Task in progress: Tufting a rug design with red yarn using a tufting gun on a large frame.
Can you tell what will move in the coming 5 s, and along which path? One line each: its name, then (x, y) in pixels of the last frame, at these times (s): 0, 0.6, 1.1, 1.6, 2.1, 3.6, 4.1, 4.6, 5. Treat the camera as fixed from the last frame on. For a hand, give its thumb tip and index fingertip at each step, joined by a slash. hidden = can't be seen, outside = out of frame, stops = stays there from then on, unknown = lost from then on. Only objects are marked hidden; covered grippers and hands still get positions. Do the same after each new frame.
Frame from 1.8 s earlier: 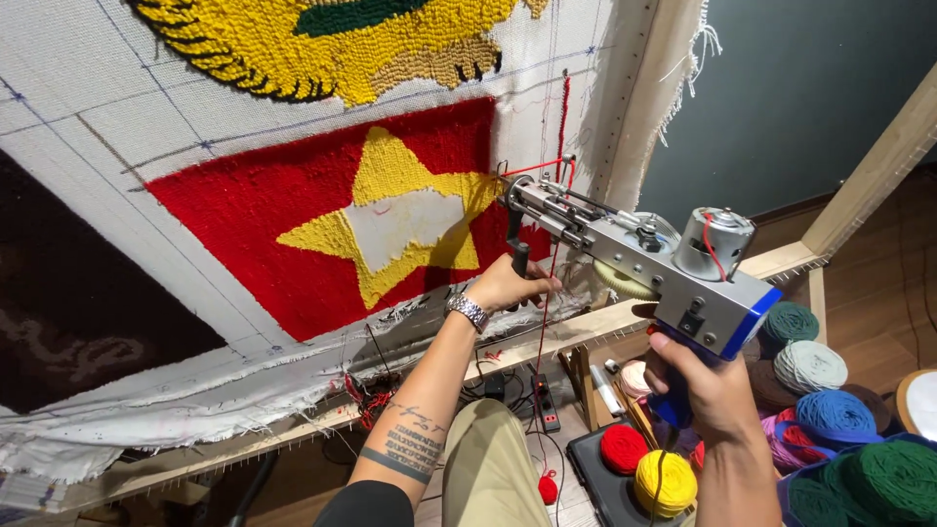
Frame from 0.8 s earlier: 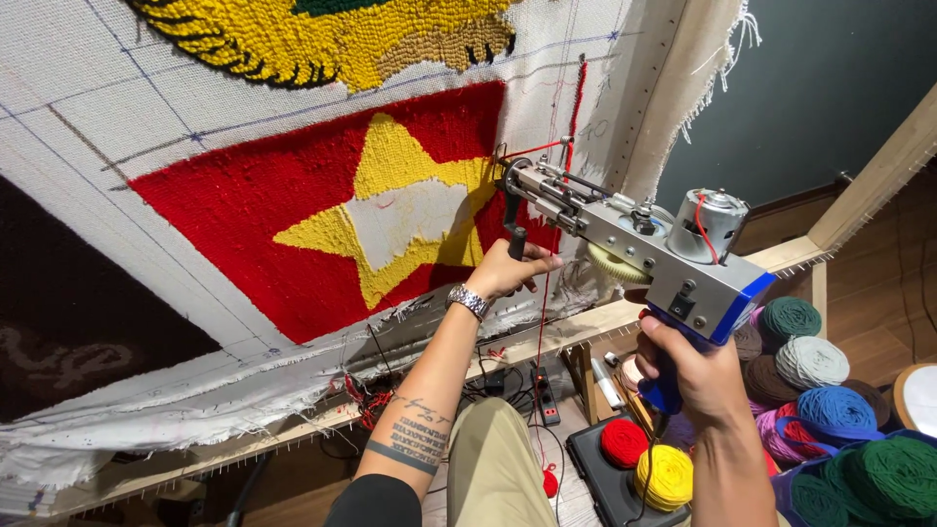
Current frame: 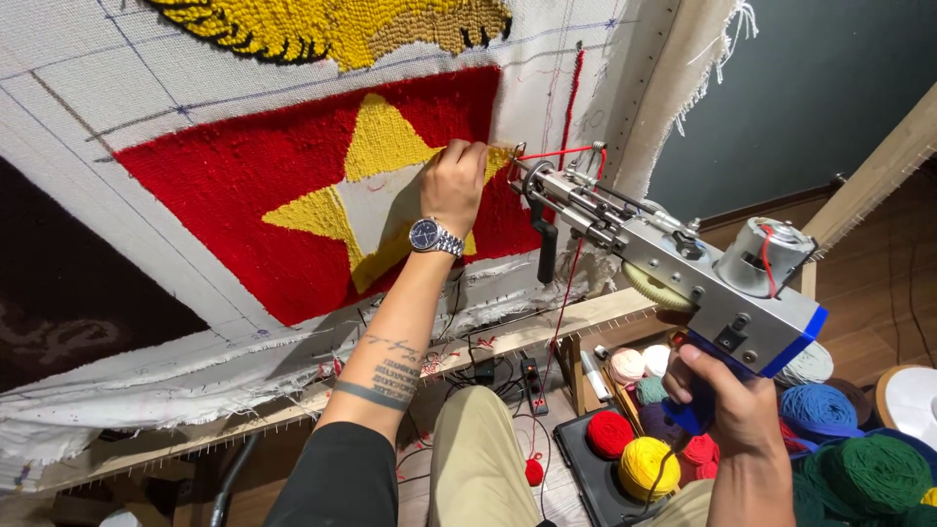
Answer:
silver and blue tufting gun: (682, 269) (660, 264) (641, 248) (643, 244) (634, 234) (564, 226) (565, 218) (562, 218) (568, 209)
red yarn strand: (571, 278) (555, 277) (543, 272) (544, 271) (535, 272) (519, 275) (487, 271) (504, 274) (500, 270)
left hand: (481, 151)/(481, 146) (497, 227)/(494, 227) (535, 243)/(522, 238) (536, 247)/(535, 240) (517, 245)/(519, 241) (445, 185)/(416, 203) (437, 174)/(411, 182) (435, 162)/(404, 186) (439, 160)/(404, 173)
right hand: (690, 353)/(695, 334) (665, 340)/(672, 326) (644, 313)/(647, 327) (641, 306)/(650, 326) (627, 300)/(631, 315) (534, 283)/(532, 324) (543, 287)/(545, 296) (535, 284)/(532, 315) (534, 274)/(535, 301)

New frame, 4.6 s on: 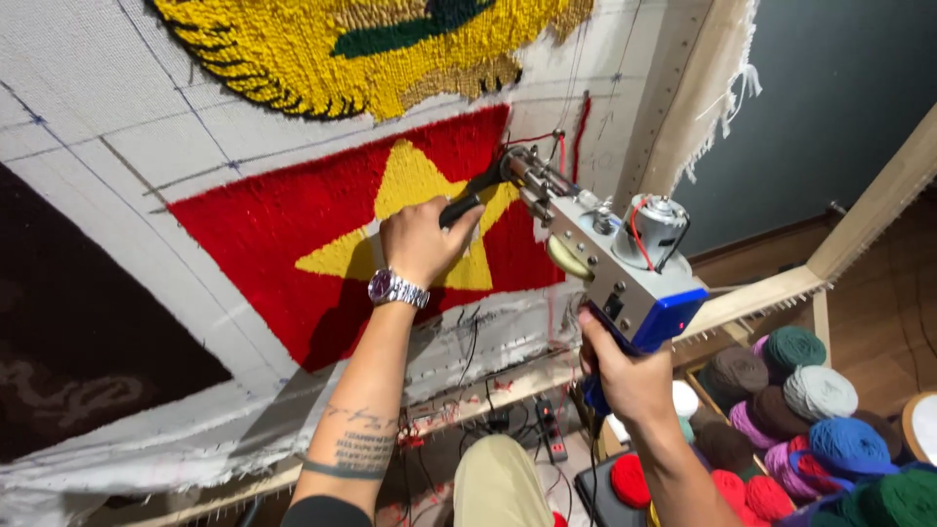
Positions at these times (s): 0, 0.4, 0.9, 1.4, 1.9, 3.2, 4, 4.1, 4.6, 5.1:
silver and blue tufting gun: (603, 252) (608, 244) (607, 237) (612, 233) (611, 240) (618, 227) (623, 212) (630, 213) (722, 249) (803, 280)
red yarn strand: (550, 305) (546, 302) (546, 304) (556, 293) (559, 299) (544, 294) (559, 300) (570, 296) (597, 271) (627, 290)
left hand: (479, 205)/(448, 227) (483, 202)/(447, 214) (478, 188)/(443, 213) (476, 185)/(442, 200) (479, 185)/(445, 203) (476, 178)/(439, 198) (478, 160)/(438, 177) (481, 164)/(445, 186) (604, 243)/(614, 227) (646, 263)/(647, 267)
right hand: (585, 313)/(584, 342) (583, 304)/(585, 328) (588, 310)/(590, 309) (591, 305)/(593, 305) (584, 310)/(584, 307) (594, 298)/(593, 310) (600, 292)/(604, 282) (610, 292)/(613, 280) (726, 343)/(735, 324) (808, 381)/(783, 351)

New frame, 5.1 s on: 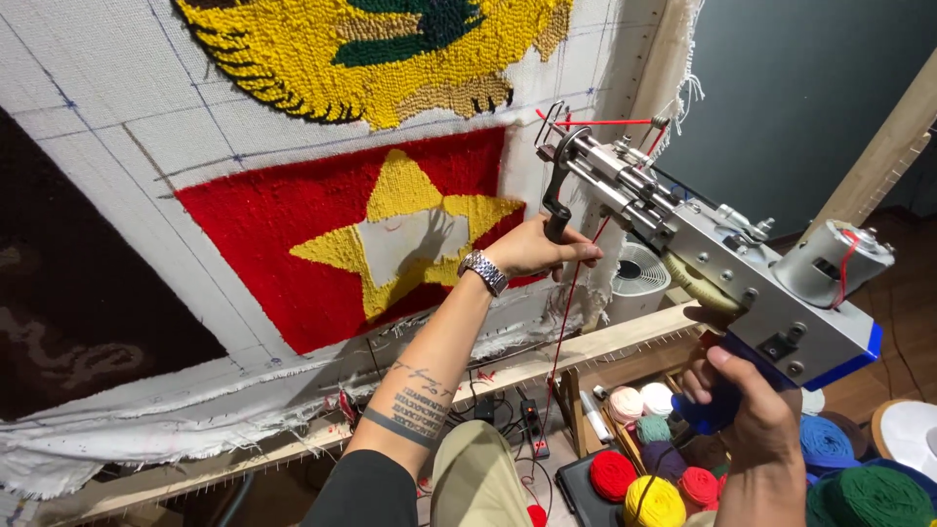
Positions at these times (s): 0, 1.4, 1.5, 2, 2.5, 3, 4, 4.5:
silver and blue tufting gun: (720, 268) (622, 278) (620, 273) (584, 257) (558, 267) (549, 264) stops
red yarn strand: (575, 278) (533, 303) (531, 300) (511, 297) (497, 304) stops
left hand: (592, 253)/(595, 257) (548, 292)/(547, 287) (546, 289)/(546, 285) (521, 261)/(516, 256) (461, 253)/(452, 249) (454, 240)/(448, 241) (452, 233)/(442, 237) (449, 233)/(441, 235)
right hand: (719, 356)/(702, 330) (623, 341)/(626, 329) (618, 337)/(621, 323) (569, 309)/(573, 315) (532, 318)/(535, 332) (534, 331)/(561, 302) (521, 322)/(522, 318) (521, 325)/(518, 319)

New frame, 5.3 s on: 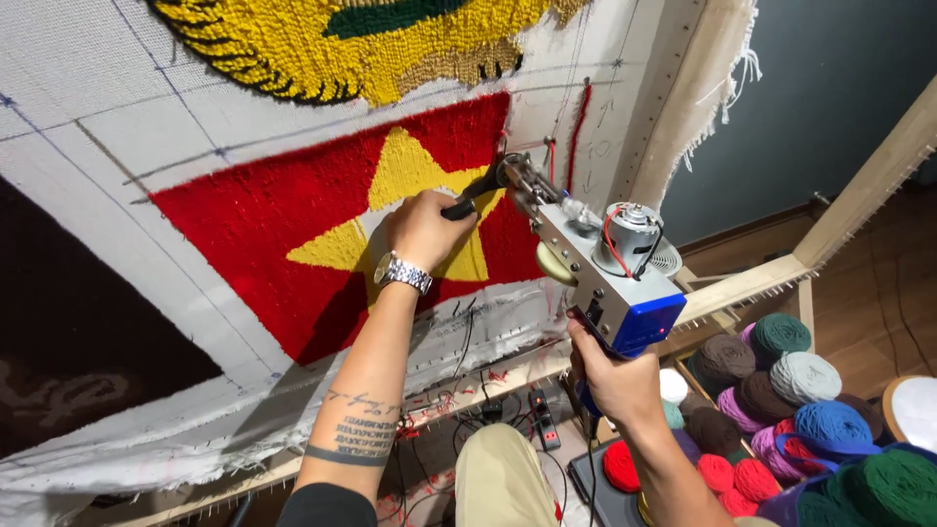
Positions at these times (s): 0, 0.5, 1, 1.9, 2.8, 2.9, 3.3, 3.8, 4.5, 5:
silver and blue tufting gun: (594, 261) (597, 256) (590, 244) (588, 238) (595, 232) (596, 224) (596, 220) (596, 216) (614, 209) (706, 242)
red yarn strand: (550, 315) (548, 310) (542, 307) (545, 314) (553, 302) (551, 300) (552, 300) (554, 296) (563, 284) (580, 261)
left hand: (474, 217)/(463, 223) (472, 210)/(460, 221) (465, 204)/(452, 198) (460, 186)/(451, 183) (461, 181)/(452, 178) (460, 173)/(450, 168) (458, 170)/(450, 165) (462, 166)/(450, 161) (475, 163)/(460, 168) (591, 237)/(606, 219)
right hand: (571, 331)/(575, 318) (571, 328)/(578, 320) (565, 313)/(566, 326) (561, 309)/(561, 332) (563, 312)/(568, 309) (563, 307)/(579, 300) (562, 295)/(571, 306) (558, 300)/(578, 283) (582, 281)/(585, 309) (703, 338)/(699, 289)

